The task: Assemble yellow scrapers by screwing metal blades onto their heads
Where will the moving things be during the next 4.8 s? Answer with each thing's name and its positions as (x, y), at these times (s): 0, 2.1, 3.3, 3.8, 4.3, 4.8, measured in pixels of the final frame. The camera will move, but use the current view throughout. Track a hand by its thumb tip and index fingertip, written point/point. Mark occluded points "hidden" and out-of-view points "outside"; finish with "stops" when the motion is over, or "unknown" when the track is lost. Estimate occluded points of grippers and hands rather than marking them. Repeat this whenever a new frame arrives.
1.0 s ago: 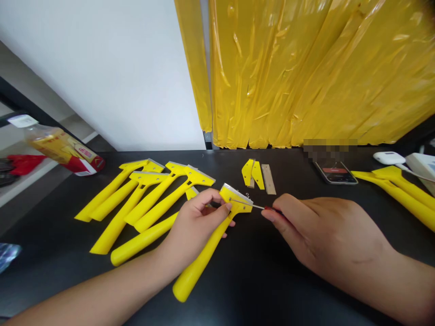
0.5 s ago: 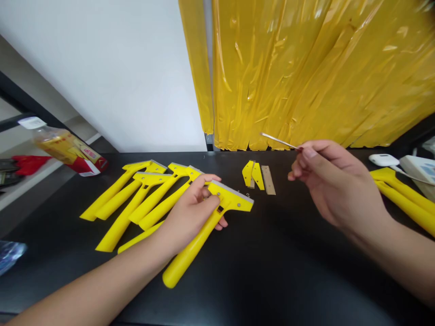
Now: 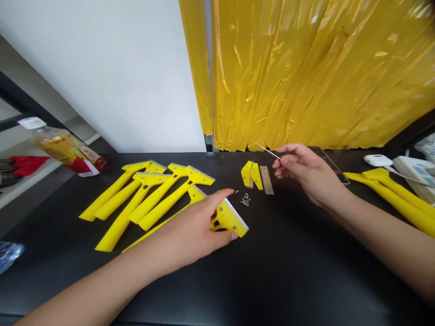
yellow scraper with blade: (219, 220) (168, 236) stops
small screwdriver: (275, 155) hidden (278, 198) (287, 190) (284, 189) (289, 188)
yellow scraper handle: (402, 193) (366, 177) (212, 236) (217, 235) (220, 241) (221, 246)
metal blade: (266, 179) (266, 179) (266, 179) (274, 176) (278, 177) (282, 179)
yellow clamp plate: (256, 176) (256, 176) (259, 179) (275, 191) stops
left hand: (233, 233)/(234, 193) (259, 260)/(276, 241) (220, 191)/(229, 208) (230, 195)/(237, 196) (237, 201)/(244, 219) (243, 205)/(242, 220)
right hand: (278, 162)/(279, 155) (360, 185)/(362, 181) (283, 193)/(260, 188) (290, 184)/(271, 179) (286, 185)/(287, 184) (292, 187)/(289, 182)

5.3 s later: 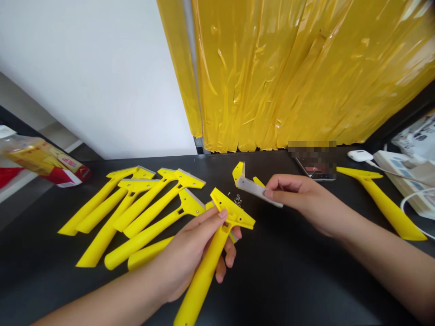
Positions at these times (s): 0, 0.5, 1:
yellow scraper handle: (211, 254) (215, 262) (215, 265)
metal blade: (258, 191) (247, 211) (244, 211)
left hand: (230, 207)/(234, 227) (236, 216)/(244, 233) (241, 221)/(248, 242)
right hand: (264, 192)/(269, 201) (249, 218)/(255, 222) (247, 224)/(260, 228)

